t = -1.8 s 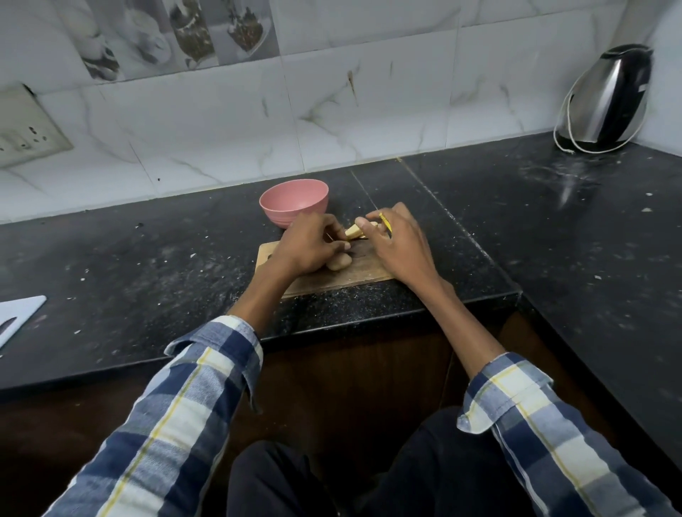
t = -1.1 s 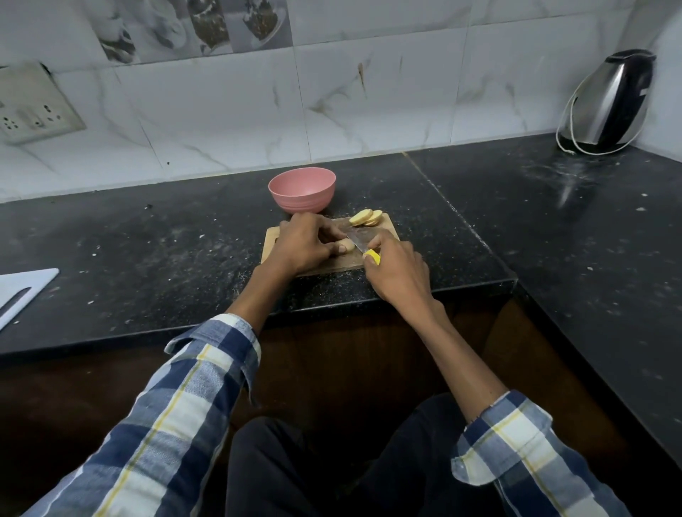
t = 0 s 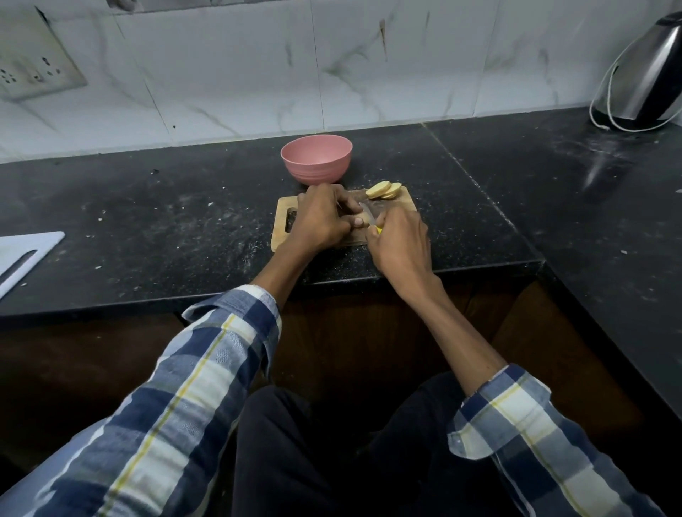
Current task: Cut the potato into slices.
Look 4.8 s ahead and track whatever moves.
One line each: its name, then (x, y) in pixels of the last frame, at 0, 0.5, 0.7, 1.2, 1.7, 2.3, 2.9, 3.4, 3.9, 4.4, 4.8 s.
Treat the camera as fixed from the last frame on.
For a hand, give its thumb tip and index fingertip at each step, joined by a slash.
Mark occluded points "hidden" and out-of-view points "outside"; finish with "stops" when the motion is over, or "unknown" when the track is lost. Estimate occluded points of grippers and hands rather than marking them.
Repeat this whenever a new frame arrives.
yellow-handled knife: (375, 225) (374, 232) (370, 225) (370, 230) (368, 236) (361, 229) stops
right hand: (374, 226)/(381, 220) (373, 232)/(379, 227) (367, 224)/(373, 221) (365, 228)/(372, 225) (364, 234)/(372, 230) (355, 226)/(364, 224) (357, 230)/(367, 228) (353, 226)/(364, 223) stops

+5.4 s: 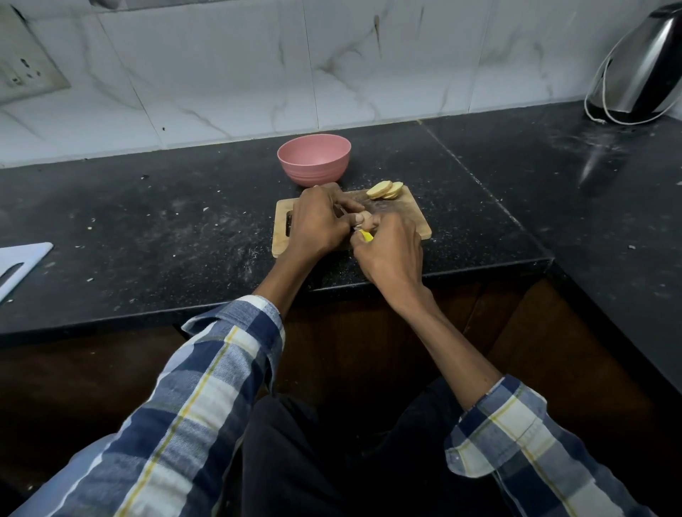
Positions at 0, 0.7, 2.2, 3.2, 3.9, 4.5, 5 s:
yellow-handled knife: (364, 233) (364, 235) (413, 220) (383, 220) (379, 221) (375, 227) (372, 225)
left hand: (361, 217)/(362, 209) (362, 221)/(362, 211) (363, 220)/(363, 212) (365, 223)/(360, 213) (362, 221)/(360, 214) (351, 223)/(358, 212) (347, 225)/(354, 212)
right hand: (356, 231)/(364, 229) (359, 234)/(370, 230) (417, 220)/(421, 220) (381, 220)/(389, 219) (369, 215)/(381, 218) (369, 224)/(379, 221) (365, 222)/(373, 222)

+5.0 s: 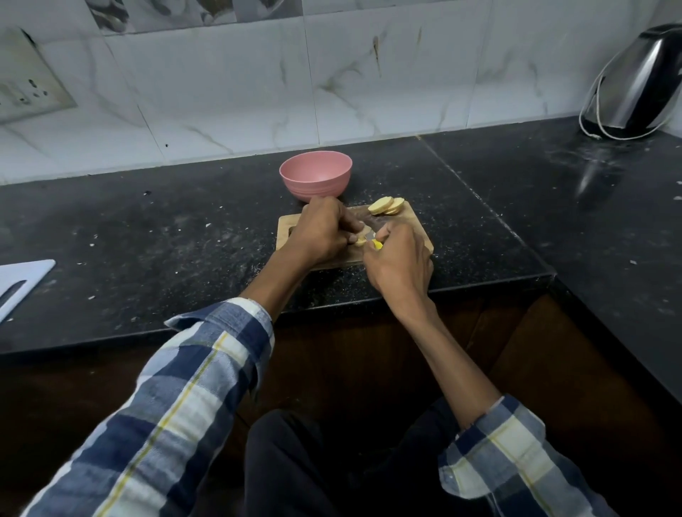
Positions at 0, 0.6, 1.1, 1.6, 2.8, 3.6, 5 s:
yellow-handled knife: (374, 242) (370, 244) (370, 247) (369, 245) (366, 243) (360, 240) (395, 199)
left hand: (349, 240)/(356, 228) (348, 241)/(356, 229) (348, 241)/(355, 229) (350, 243)/(354, 232) (347, 240)/(353, 234) (337, 241)/(338, 231) (385, 260)/(381, 234)
right hand: (367, 239)/(375, 238) (364, 243)/(373, 238) (362, 243)/(372, 237) (360, 243)/(369, 242) (357, 239)/(366, 240) (360, 242)/(367, 242) (396, 204)/(404, 215)

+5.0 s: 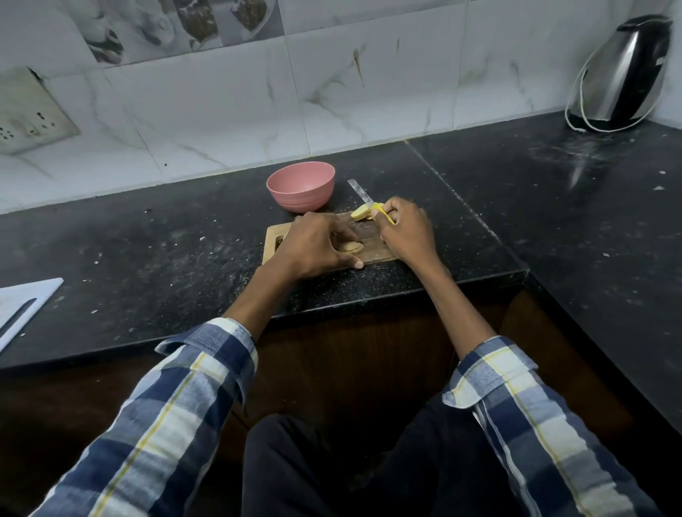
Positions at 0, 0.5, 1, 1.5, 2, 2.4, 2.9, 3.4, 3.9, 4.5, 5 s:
yellow-handled knife: (373, 205) (378, 201) (398, 175) (386, 189) (381, 189) (384, 185) (359, 199) (346, 218) (349, 217) (342, 222) (339, 220)
partly cut potato piece: (350, 247) (356, 239) (351, 192) (366, 205) (364, 206) (364, 205) (361, 206) stops
round brown potato: hidden hidden (291, 238) (291, 238) (291, 238) (291, 238) (300, 240) (318, 222) (324, 228) stops
left hand: (363, 264)/(360, 240) (360, 238)/(362, 242) (352, 193)/(349, 200) (365, 210)/(364, 196) (367, 213)/(366, 195) (363, 208)/(357, 193) (309, 225)/(300, 233) (336, 235)/(328, 212) (320, 227)/(330, 210) (331, 232)/(322, 218) (332, 237)/(322, 221)
right hand: (374, 210)/(383, 220) (377, 204)/(384, 218) (400, 183)/(400, 198) (391, 190)/(393, 200) (387, 192)/(388, 202) (389, 190)/(389, 200) (361, 201)/(362, 215) (351, 220)/(354, 227) (353, 219)/(353, 221) (347, 228)/(348, 216) (341, 225)/(344, 214)

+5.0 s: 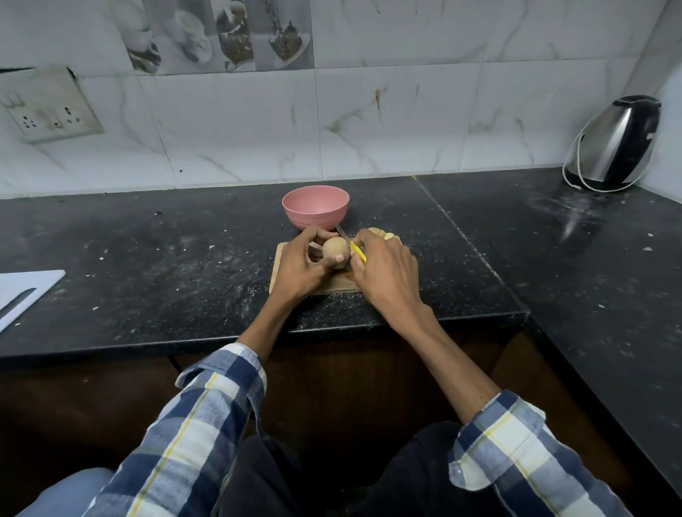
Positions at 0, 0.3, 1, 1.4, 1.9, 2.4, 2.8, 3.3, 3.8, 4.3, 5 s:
yellow-handled knife: (354, 245) (354, 250) (356, 264) (356, 268) (358, 269) (353, 249) (354, 248) (354, 254) (356, 259) (354, 264) (356, 280)
right hand: (356, 250)/(359, 240) (356, 252)/(359, 241) (359, 267)/(360, 255) (359, 273)/(361, 264) (360, 274)/(361, 268) (355, 255)/(359, 247) (357, 251)/(357, 244) (357, 255)/(359, 247) (359, 261)/(360, 248) (356, 266)/(357, 254) (356, 284)/(359, 276)

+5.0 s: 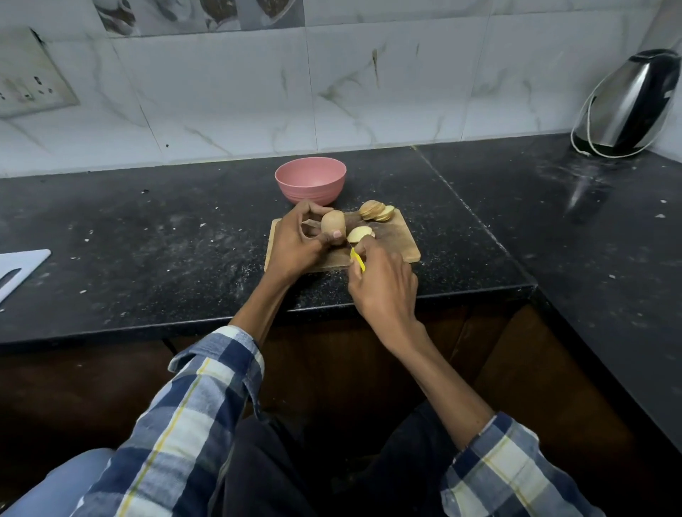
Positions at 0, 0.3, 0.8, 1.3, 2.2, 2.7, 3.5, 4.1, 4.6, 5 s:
yellow-handled knife: (355, 255) (357, 238) (349, 222) (351, 222) (354, 237) (349, 239) (352, 254) (355, 259) (356, 257) (351, 220)
right hand: (355, 260)/(358, 251) (357, 242)/(360, 233) (346, 226)/(354, 218) (353, 223)/(357, 215) (355, 237)/(357, 223) (350, 242)/(351, 229) (351, 259)/(353, 246) (356, 265)/(360, 253) (358, 263)/(362, 247) (354, 226)/(359, 216)

